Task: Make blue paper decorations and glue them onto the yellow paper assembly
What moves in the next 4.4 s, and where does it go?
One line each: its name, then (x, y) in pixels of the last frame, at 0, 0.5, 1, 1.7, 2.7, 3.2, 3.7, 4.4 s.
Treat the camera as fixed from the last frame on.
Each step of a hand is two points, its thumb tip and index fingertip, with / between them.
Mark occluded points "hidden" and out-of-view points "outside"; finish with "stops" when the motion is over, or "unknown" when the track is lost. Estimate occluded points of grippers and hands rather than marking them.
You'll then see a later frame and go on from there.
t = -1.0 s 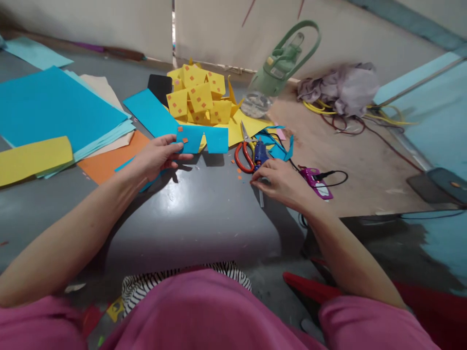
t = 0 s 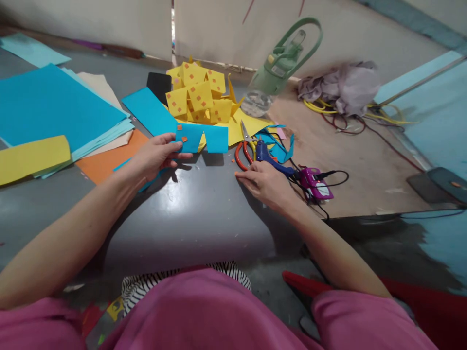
small orange paper dot: hidden hidden (231, 166) (196, 147) (195, 145) stops
right hand: (239, 176)/(235, 177) (235, 176)/(232, 178) (232, 170)/(233, 172) (195, 144)/(198, 148) (207, 151)/(194, 147) (201, 158)/(189, 143) (219, 148)/(217, 150) (208, 151)/(191, 144)

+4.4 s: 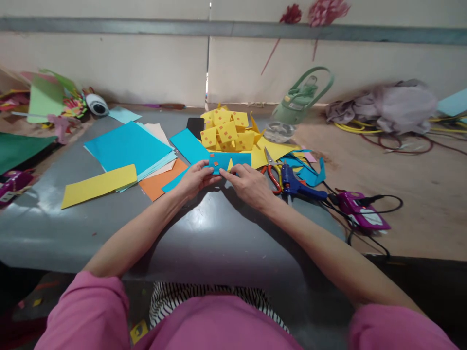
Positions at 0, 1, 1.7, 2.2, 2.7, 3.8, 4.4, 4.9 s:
blue hot glue gun: (291, 182) (291, 182) (291, 182) (291, 184) (308, 166) hidden (250, 183) (251, 183)
folded blue paper with orange dots: (229, 160) (232, 175) (226, 176) (213, 177) (213, 176) (217, 179) stops
small orange paper dot: (220, 171) (225, 186) hidden hidden hidden hidden hidden hidden
left hand: (216, 168)/(213, 163) (204, 172)/(206, 168) (227, 165)/(220, 169) (217, 161)/(213, 170) (213, 159)/(210, 170) (214, 170)/(215, 174) stops
right hand: (233, 176)/(219, 171) (257, 165)/(254, 158) (263, 169)/(262, 173) (300, 191)/(296, 187) (301, 174)/(301, 173) unknown

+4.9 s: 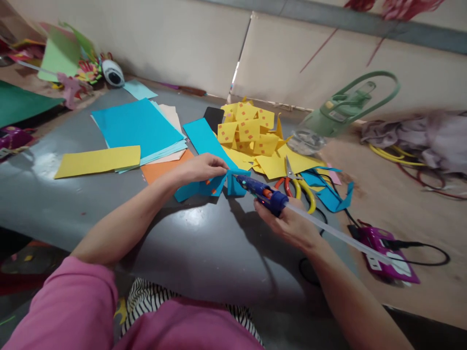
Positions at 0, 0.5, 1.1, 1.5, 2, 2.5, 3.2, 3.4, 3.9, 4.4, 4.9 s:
blue hot glue gun: (266, 194) (265, 195) (266, 195) (264, 195) (265, 196) (266, 196) (310, 193) (316, 198) (288, 206) (270, 204) (267, 203)
right hand: (255, 201)/(264, 208) (254, 201)/(264, 208) (254, 201)/(264, 209) (255, 201)/(265, 209) (254, 202)/(265, 210) (256, 202)/(267, 211) (296, 202)/(305, 197) (310, 207)/(312, 198) (269, 216)/(273, 216) (257, 212)/(268, 214) (256, 213)/(266, 214)

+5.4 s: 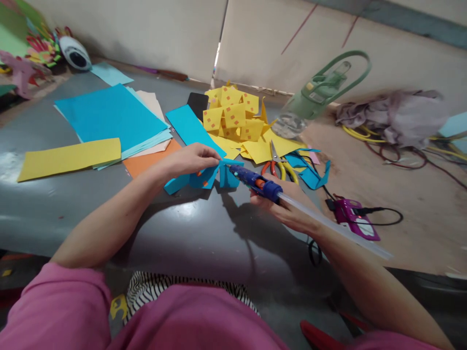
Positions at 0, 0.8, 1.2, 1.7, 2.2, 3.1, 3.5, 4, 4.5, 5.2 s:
blue hot glue gun: (259, 184) (286, 176) (293, 174) (288, 170) (288, 170) (288, 170) (288, 170) (288, 170) (288, 170) (286, 174)
small orange paper dot: hidden hidden (255, 185) hidden hidden (225, 159) hidden hidden hidden (219, 161)
left hand: (219, 163)/(220, 167) (218, 163)/(218, 167) (216, 161)/(216, 165) (217, 161)/(215, 166) (217, 162)/(215, 166) (217, 158)/(217, 164) (218, 159)/(219, 164) (217, 159)/(220, 164) (222, 155)/(226, 160) (216, 159)/(214, 162)

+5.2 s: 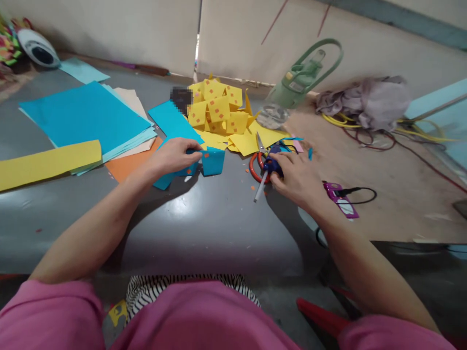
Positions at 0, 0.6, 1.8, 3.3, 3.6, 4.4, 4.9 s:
blue hot glue gun: (272, 163) (277, 163) (240, 177) (237, 177) (238, 176) (241, 174) (252, 177)
right hand: (269, 170)/(264, 159) (270, 174)/(277, 160) (240, 188)/(236, 192) (236, 188)/(239, 191) (236, 187)/(240, 191) (239, 185)/(242, 189) (250, 191)/(246, 183)

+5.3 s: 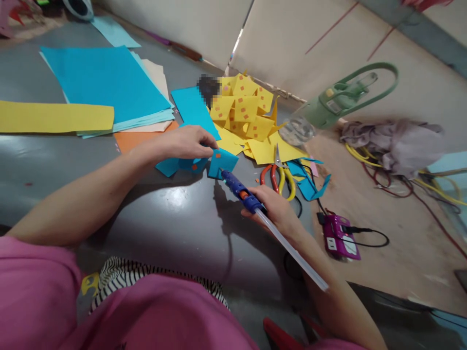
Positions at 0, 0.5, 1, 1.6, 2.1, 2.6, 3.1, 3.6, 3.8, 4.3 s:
blue hot glue gun: (243, 193) (242, 192) (285, 182) (280, 184) (279, 173) stops
folded blue paper with orange dots: (210, 163) (210, 163) (216, 170) (218, 171) (215, 170) (202, 156) (198, 157) (202, 156) (208, 162) (224, 176)
small orange paper dot: (218, 156) (218, 155) (224, 163) (226, 167) (224, 164) (209, 151) (207, 150) (211, 152) (217, 158) (233, 171)
left hand: (209, 153)/(214, 154) (209, 153)/(213, 153) (214, 160)/(218, 162) (215, 164)/(220, 166) (214, 160)/(218, 165) (199, 149)/(204, 153) (194, 149)/(200, 156) (198, 150)/(208, 152) (205, 158)/(214, 158) (223, 171)/(226, 169)
right hand: (238, 208)/(236, 194) (240, 208)/(238, 193) (279, 192)/(285, 183) (274, 193)/(278, 188) (259, 191)/(255, 179) (219, 128)/(218, 131) (211, 101)/(203, 95) (251, 137)/(240, 132) (266, 176)/(256, 172) (265, 199)/(255, 197)

